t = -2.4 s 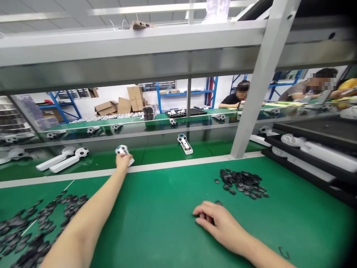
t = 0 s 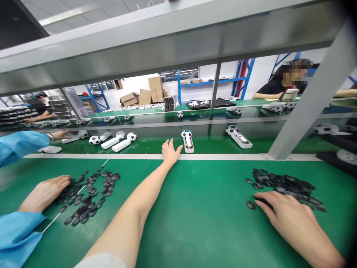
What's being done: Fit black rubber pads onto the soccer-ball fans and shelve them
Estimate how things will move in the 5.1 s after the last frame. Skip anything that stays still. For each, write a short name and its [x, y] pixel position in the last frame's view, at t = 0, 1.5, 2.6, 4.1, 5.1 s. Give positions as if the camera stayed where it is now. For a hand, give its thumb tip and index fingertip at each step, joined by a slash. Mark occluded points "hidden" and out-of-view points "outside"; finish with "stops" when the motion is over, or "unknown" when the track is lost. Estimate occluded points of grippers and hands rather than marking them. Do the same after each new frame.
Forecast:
white soccer-ball handheld fan: [124, 142] [153, 138] [172, 140] [197, 137] [197, 137]
white soccer-ball handheld fan: [113, 140] [113, 140] [113, 140] [160, 133] [230, 201]
black rubber pad: hidden hidden hidden [244, 194] [235, 205]
left hand: [181, 146]/[172, 140] [154, 150]/[150, 140] [173, 151]/[170, 145] [151, 140]/[147, 140] [225, 206]/[228, 175]
right hand: [255, 203]/[254, 198] [253, 200]/[254, 199] [246, 204]/[247, 208] [246, 194]/[242, 196] [237, 209]/[238, 209]

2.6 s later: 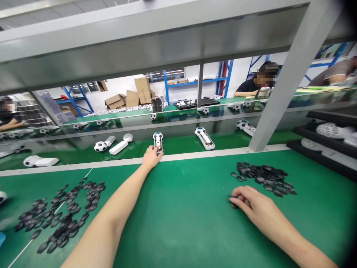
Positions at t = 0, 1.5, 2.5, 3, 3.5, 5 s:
white soccer-ball handheld fan: [158, 142] [242, 139] stops
white soccer-ball handheld fan: [122, 144] [144, 137] [220, 203] [210, 197] [212, 198] [215, 190]
black rubber pad: hidden [229, 188] [222, 200] [214, 201] [213, 201] [206, 197]
left hand: [162, 153]/[159, 147] [139, 143]/[134, 143] [214, 202]/[214, 172] [223, 209]/[215, 177] [220, 206]/[216, 182] [217, 211]/[217, 181]
right hand: [232, 197]/[234, 201] [231, 188]/[228, 190] [224, 204]/[225, 204] [217, 204]/[219, 185] [218, 203]/[216, 182] [230, 202]/[228, 202]

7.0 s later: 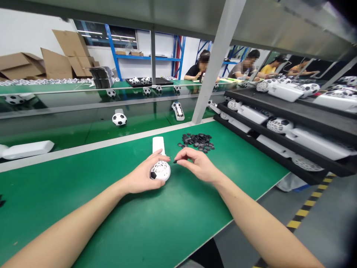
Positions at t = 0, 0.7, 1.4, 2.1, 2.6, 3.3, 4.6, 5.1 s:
white soccer-ball handheld fan: [160, 162] [161, 158] [164, 160] [164, 168] [167, 166] [166, 165] [158, 162] [158, 163]
black rubber pad: [175, 162] [166, 172] [156, 175] [147, 175] [147, 175] [150, 174] hidden hidden
black rubber pad: hidden hidden [191, 154] [173, 161] [165, 172] [161, 176] hidden hidden
left hand: [162, 183]/[170, 162] [169, 178]/[169, 162] [162, 185]/[168, 163] [153, 182]/[165, 165] [153, 182]/[165, 164] [164, 181]/[165, 165] [140, 134]/[155, 140] [140, 135]/[159, 139]
right hand: [178, 161]/[175, 161] [166, 174]/[169, 161] [193, 155]/[192, 155] [176, 162]/[169, 159] [169, 175]/[166, 176] [166, 175]/[164, 178] [173, 224]/[157, 175] [164, 224]/[155, 176]

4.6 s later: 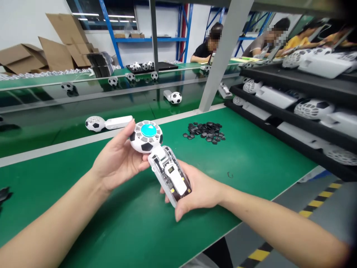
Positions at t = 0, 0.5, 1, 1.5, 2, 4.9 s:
white soccer-ball handheld fan: [159, 156] [162, 155] [161, 158] [161, 159] [162, 157] [110, 106]
left hand: [136, 123]/[154, 130] [137, 125]/[159, 129] [131, 124]/[156, 129] [127, 119]/[158, 128] [134, 121]/[160, 127] unknown
right hand: [177, 229]/[159, 170] [166, 226]/[156, 171] [166, 230]/[155, 168] [168, 234]/[156, 171] [169, 235]/[158, 173] [230, 173]/[228, 165]

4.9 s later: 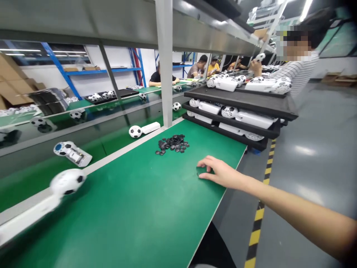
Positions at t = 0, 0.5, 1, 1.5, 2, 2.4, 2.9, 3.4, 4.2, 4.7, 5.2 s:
white soccer-ball handheld fan: hidden [117, 183] [121, 190] [121, 190] [122, 191] [121, 191] [120, 192] [119, 192] [123, 191] [119, 189] [120, 187]
black rubber pad: hidden hidden [157, 151] [149, 163] [145, 170] [144, 164] [137, 183] [135, 184] [139, 183] [134, 189] [135, 186]
right hand: [198, 173]/[196, 167] [157, 153]/[156, 152] [158, 153]/[157, 152] [151, 161]/[152, 163] [148, 167]/[145, 169] [148, 162]/[146, 163] [139, 183]/[140, 184] [138, 184]/[132, 168] [161, 150]/[161, 154] [148, 166]/[147, 164] [150, 163]/[149, 165]

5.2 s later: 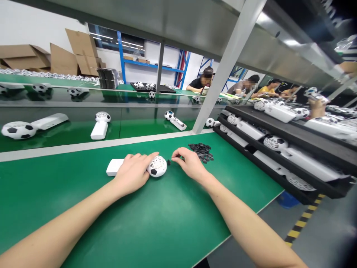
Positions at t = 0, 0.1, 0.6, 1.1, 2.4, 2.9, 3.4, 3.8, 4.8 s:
white soccer-ball handheld fan: [142, 167] [142, 166] [142, 167] [144, 167] [148, 163] [151, 163] [152, 162] [152, 161] [158, 161]
black rubber pad: [169, 162] [168, 162] [162, 168] [163, 175] [152, 178] [148, 178] [146, 175] hidden hidden
black rubber pad: hidden hidden hidden hidden [166, 163] [166, 164] [159, 175] [157, 176] [154, 176]
left hand: [147, 168]/[158, 155] [147, 167]/[158, 154] [158, 179]/[160, 156] [163, 185]/[163, 162] [163, 183]/[162, 164] [151, 186]/[161, 163] [162, 184]/[164, 166] [160, 182]/[163, 167] [157, 181]/[161, 162]
right hand: [173, 158]/[172, 159] [172, 158]/[170, 156] [164, 169]/[163, 169] [165, 177]/[166, 176] [168, 164]/[163, 164] [169, 164]/[167, 163] [160, 176]/[160, 175] [158, 176]/[163, 174] [183, 155]/[180, 153]

